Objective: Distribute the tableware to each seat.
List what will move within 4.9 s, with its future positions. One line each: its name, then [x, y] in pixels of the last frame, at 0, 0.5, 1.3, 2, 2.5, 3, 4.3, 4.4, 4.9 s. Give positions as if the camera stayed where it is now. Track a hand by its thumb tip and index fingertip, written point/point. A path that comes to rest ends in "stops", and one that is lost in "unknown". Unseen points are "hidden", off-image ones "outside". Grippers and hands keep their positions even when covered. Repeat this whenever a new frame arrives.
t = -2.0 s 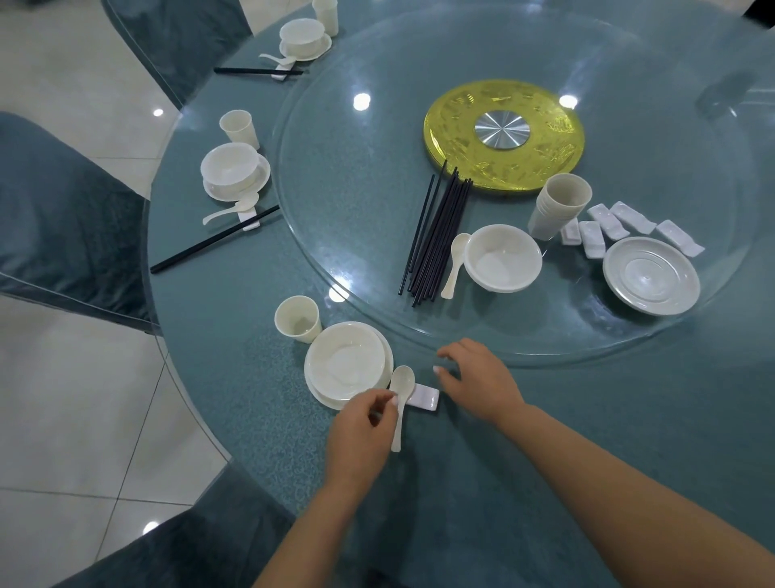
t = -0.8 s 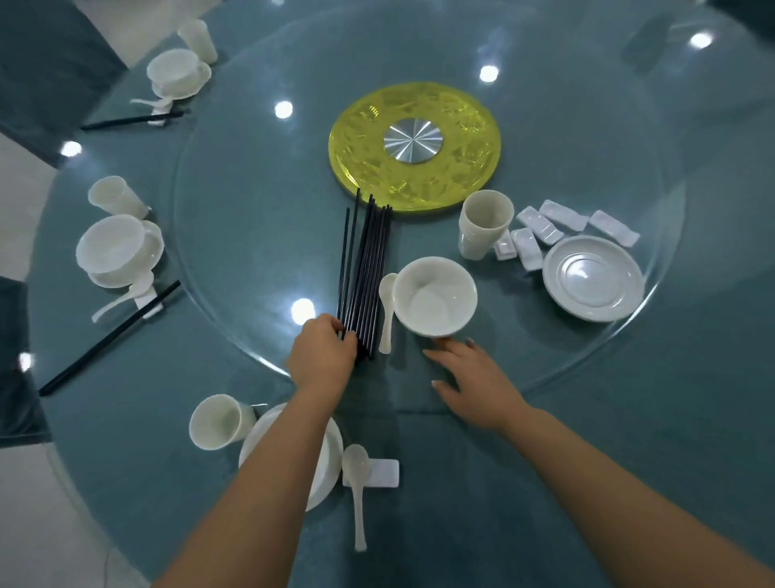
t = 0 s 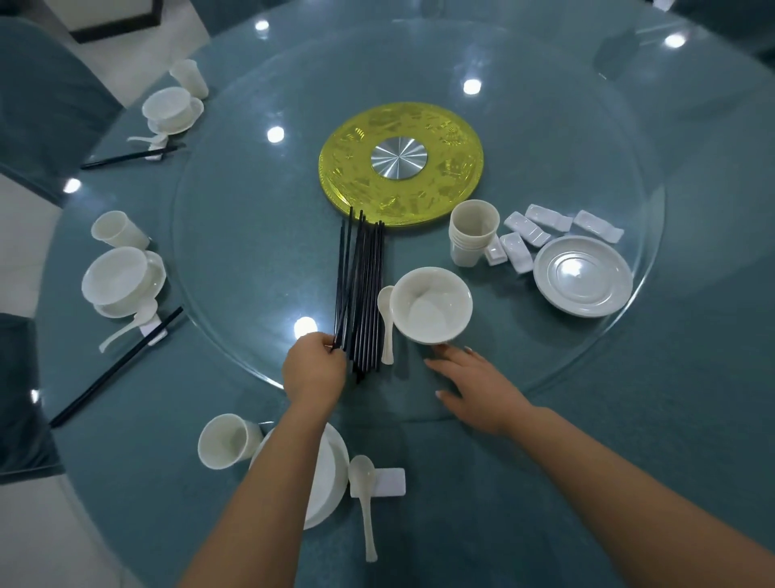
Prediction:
pair of black chopsticks: [345, 281] [378, 355] [400, 434] [405, 482] [408, 539] [399, 549] stops
left hand: [332, 355]/[342, 359] [385, 421]/[387, 410] [415, 517]/[416, 495] [382, 543]/[385, 527] [347, 538]/[351, 524] [343, 539]/[346, 524] [362, 540]/[366, 534] [366, 540]/[373, 536] [357, 539]/[364, 533]
right hand: [436, 386]/[424, 351] [391, 387]/[385, 385] [391, 404]/[386, 406] [400, 460]/[405, 472] [404, 522]/[414, 533] [403, 528]/[412, 542] [392, 516]/[406, 525] stops

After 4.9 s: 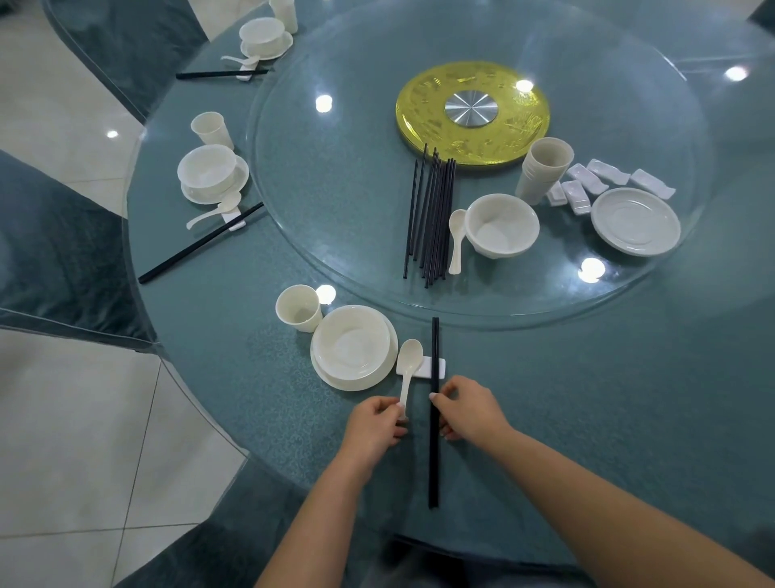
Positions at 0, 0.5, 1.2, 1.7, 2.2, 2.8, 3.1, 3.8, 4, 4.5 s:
left hand: [399, 403]/[403, 403] [376, 411]/[381, 413] [364, 409]/[367, 405] [365, 389]/[369, 384] [420, 328]/[425, 322] [482, 347]/[473, 299] [494, 350]/[485, 301] [530, 356]/[522, 300] [544, 361]/[527, 306] [589, 480]/[571, 403]
right hand: [432, 392]/[440, 400] [450, 379]/[444, 357] [444, 379]/[441, 359] [450, 378]/[443, 355] [547, 339]/[553, 297] [577, 351]/[579, 298] [585, 351]/[584, 297] [608, 345]/[610, 293] [611, 355]/[617, 303] [654, 474]/[664, 408]

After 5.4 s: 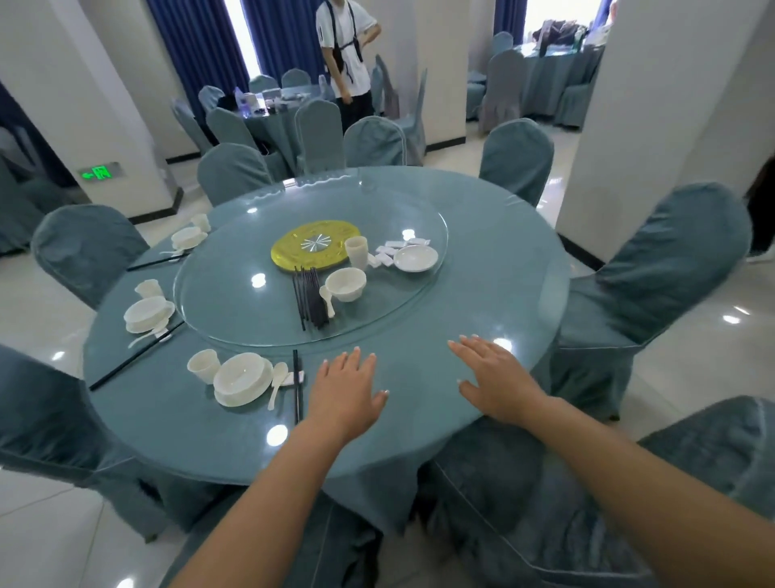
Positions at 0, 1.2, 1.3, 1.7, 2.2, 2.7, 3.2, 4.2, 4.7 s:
left hand: [387, 385]/[372, 345] [694, 323]/[660, 297] [684, 313]/[652, 291] [630, 298]/[600, 285] [582, 271]/[555, 263] [569, 248]/[541, 241] [522, 241]/[497, 237] [417, 259]/[398, 264] [416, 264]/[391, 271]
right hand: [459, 376]/[450, 335] [749, 317]/[733, 286] [736, 309]/[719, 280] [666, 290]/[646, 269] [597, 255]/[574, 239] [579, 225]/[555, 213] [538, 217]/[516, 206] [438, 244]/[425, 238] [431, 251]/[416, 243]

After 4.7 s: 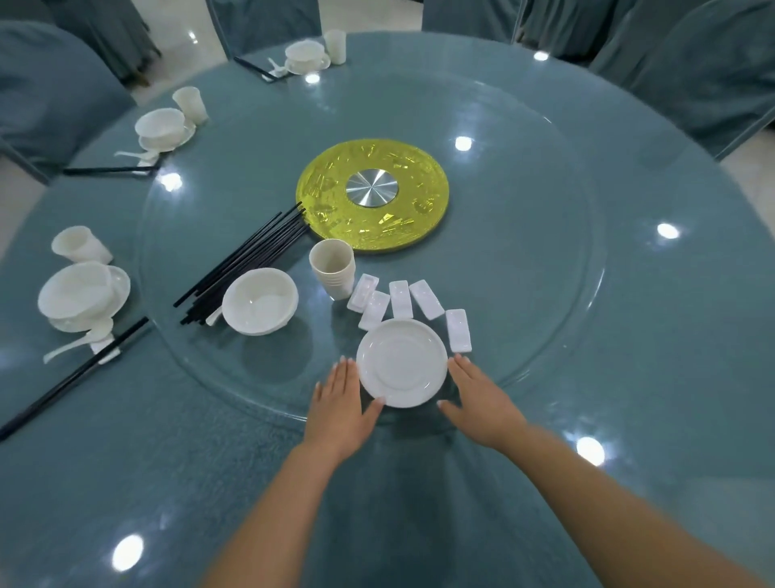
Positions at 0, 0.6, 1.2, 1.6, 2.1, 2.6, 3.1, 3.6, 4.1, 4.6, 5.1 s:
small white plate: [402, 363] [414, 360] [383, 378] [322, 455] [289, 477] [283, 479] [289, 495] stops
white bowl: [259, 301] [259, 301] [259, 301] [259, 301] [259, 301] [259, 301] [259, 301] [259, 301] [284, 308] [283, 307] [256, 339]
left hand: [380, 390]/[347, 353] [391, 383]/[363, 360] [353, 411]/[342, 397] [286, 502]/[284, 499] [249, 534]/[253, 525] [230, 531]/[236, 521] [214, 458]/[200, 449] [231, 339]/[225, 334] [266, 320]/[255, 318] [254, 317]/[255, 310] [201, 343]/[210, 341]
right hand: [437, 394]/[448, 349] [450, 381]/[450, 344] [440, 388]/[441, 382] [369, 471]/[362, 453] [319, 512]/[319, 491] [304, 513]/[312, 461] [306, 452]/[321, 417] [318, 335]/[329, 319] [307, 317]/[323, 305] [314, 309]/[319, 305] [301, 335]/[293, 318]

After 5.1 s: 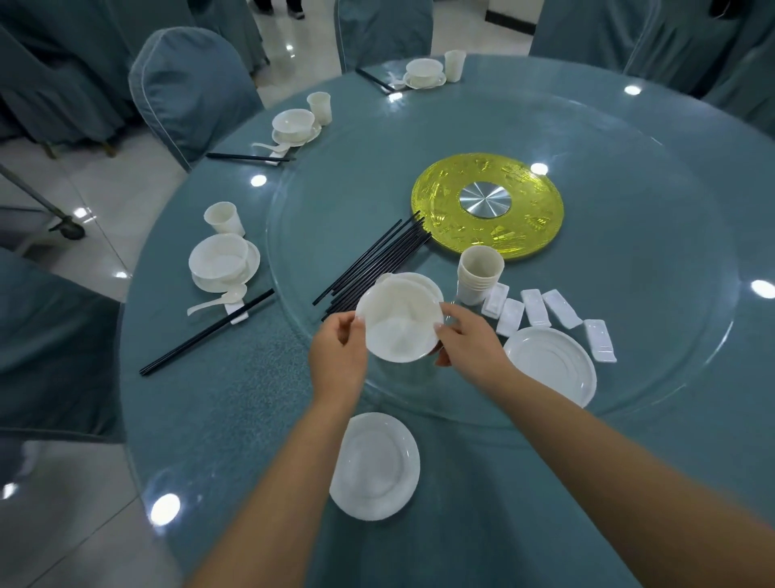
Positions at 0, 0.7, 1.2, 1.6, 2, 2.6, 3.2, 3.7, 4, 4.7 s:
white bowl: [398, 320] [375, 449] [373, 453] [383, 459] stops
white cup: [481, 267] [481, 267] [481, 267] [481, 267] [481, 267] [481, 267] [505, 266] [512, 261] [520, 248] [400, 315]
left hand: [357, 315]/[361, 314] [338, 460]/[340, 437] [333, 462]/[332, 439] [341, 435]/[328, 407] [382, 400]/[371, 375] [470, 299]/[461, 277] [486, 289]/[500, 260] [492, 296]/[510, 253] [497, 280]/[504, 235] [407, 347]/[387, 306]
right hand: [440, 324]/[430, 308] [414, 451]/[396, 437] [404, 450]/[400, 425] [442, 434]/[447, 386] [455, 431]/[458, 383] [545, 309]/[532, 301] [536, 298]/[525, 263] [539, 311]/[518, 259] [551, 301]/[540, 246] [427, 361]/[415, 311]

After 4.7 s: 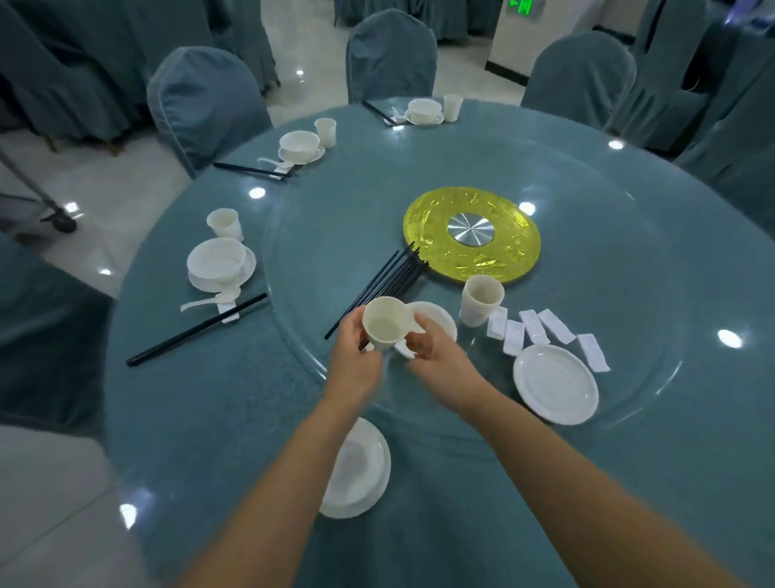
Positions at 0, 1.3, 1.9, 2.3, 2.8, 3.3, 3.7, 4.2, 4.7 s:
white cup: [387, 323] [297, 418] stops
white chopstick rest: [513, 337] [513, 337] [513, 337] [513, 337] [513, 337] [513, 337] [513, 337] [551, 328] [541, 361]
glass turntable with yellow centre: [471, 229] [471, 229] [471, 229] [471, 229] [477, 232] [489, 233] stops
left hand: [391, 352]/[377, 313] [272, 455]/[267, 408] [290, 498]/[290, 463] [289, 484]/[284, 457] [293, 474]/[294, 448] [371, 421]/[363, 390] [404, 401]/[376, 370] [401, 384]/[357, 340] [405, 391]/[354, 347]
right hand: [409, 367]/[402, 321] [339, 425]/[332, 394] [380, 463]/[370, 443] [400, 431]/[396, 408] [416, 455]/[421, 407] [461, 445]/[461, 400] [527, 397]/[538, 361] [537, 370]/[549, 338] [522, 403]/[533, 369]

